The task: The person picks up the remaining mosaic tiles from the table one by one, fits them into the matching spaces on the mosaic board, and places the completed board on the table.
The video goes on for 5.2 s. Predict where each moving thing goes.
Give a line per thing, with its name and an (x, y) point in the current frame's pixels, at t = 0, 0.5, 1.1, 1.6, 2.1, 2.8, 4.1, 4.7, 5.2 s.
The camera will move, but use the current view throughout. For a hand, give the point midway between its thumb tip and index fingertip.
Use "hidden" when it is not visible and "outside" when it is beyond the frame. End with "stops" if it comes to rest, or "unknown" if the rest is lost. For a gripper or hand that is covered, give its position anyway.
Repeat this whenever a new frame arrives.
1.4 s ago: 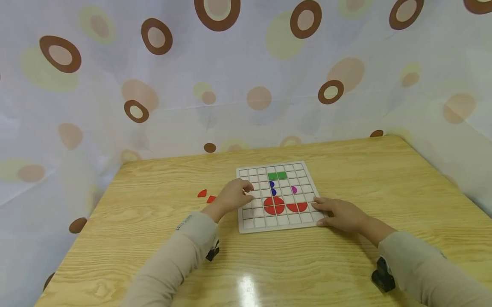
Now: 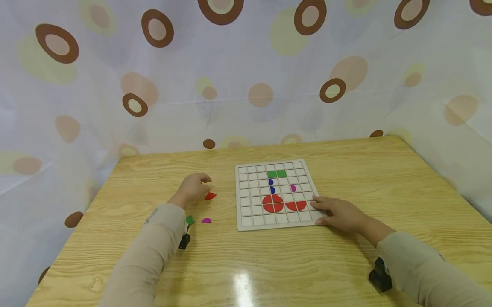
red quarter-circle tile: hidden (203, 187) (204, 191) (202, 190) (205, 190) (235, 189) (263, 192) (277, 193) (286, 197)
left hand: (217, 184) (211, 185) (211, 188) (210, 187) (213, 184) (240, 183) (268, 185) (283, 187) (291, 191)

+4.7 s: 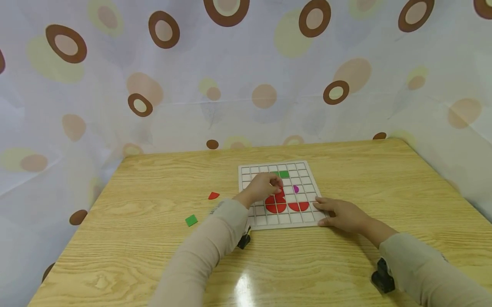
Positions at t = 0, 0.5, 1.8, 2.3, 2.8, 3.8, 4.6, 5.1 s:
red quarter-circle tile: (281, 194) (289, 197) stops
left hand: (286, 188) (294, 191) (298, 193) (297, 193) (297, 195) (286, 191) (255, 189) (237, 190)

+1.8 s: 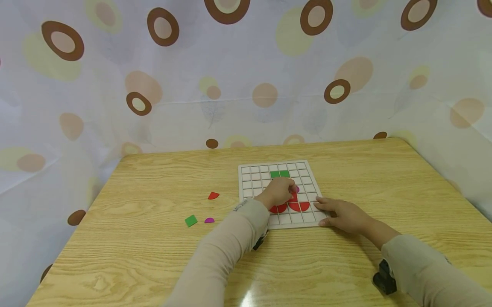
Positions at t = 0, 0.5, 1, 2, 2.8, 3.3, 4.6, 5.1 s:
left hand: (298, 193) (298, 193) (297, 194) (286, 191) (255, 189) (238, 190) (220, 193) (220, 194)

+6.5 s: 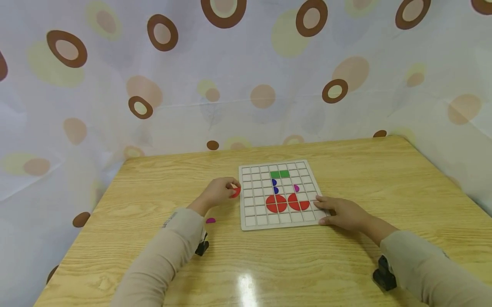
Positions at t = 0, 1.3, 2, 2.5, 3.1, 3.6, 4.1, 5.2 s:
red quarter-circle tile: (236, 192) (270, 191) (282, 192) (291, 193) (299, 194) (303, 196) stops
left hand: (244, 188) (276, 187) (288, 187) (295, 188) (302, 188) (305, 190) stops

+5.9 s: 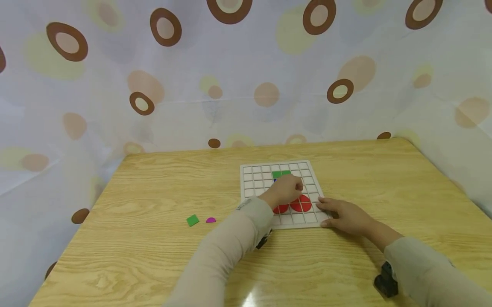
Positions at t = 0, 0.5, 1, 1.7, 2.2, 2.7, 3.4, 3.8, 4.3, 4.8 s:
purple semicircle tile: (211, 220) (211, 220) (211, 220) (211, 220) (211, 220) (211, 220) (213, 220) (213, 220) (213, 219) (221, 215)
left hand: (304, 190) (290, 192) (274, 192) (257, 197) (244, 202) (232, 207) (221, 214) (220, 216) (221, 216) (228, 212)

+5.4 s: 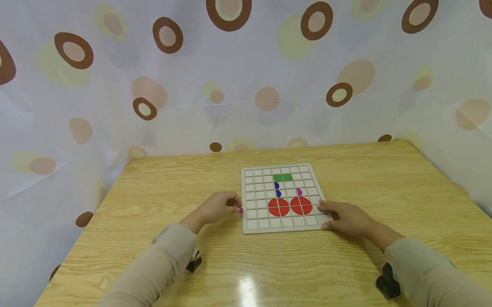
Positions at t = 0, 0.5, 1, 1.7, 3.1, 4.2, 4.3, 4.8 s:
purple semicircle tile: (240, 211) (251, 203) (264, 198) (279, 193) (296, 183) stops
left hand: (247, 206) (257, 199) (270, 194) (285, 188) (299, 179) stops

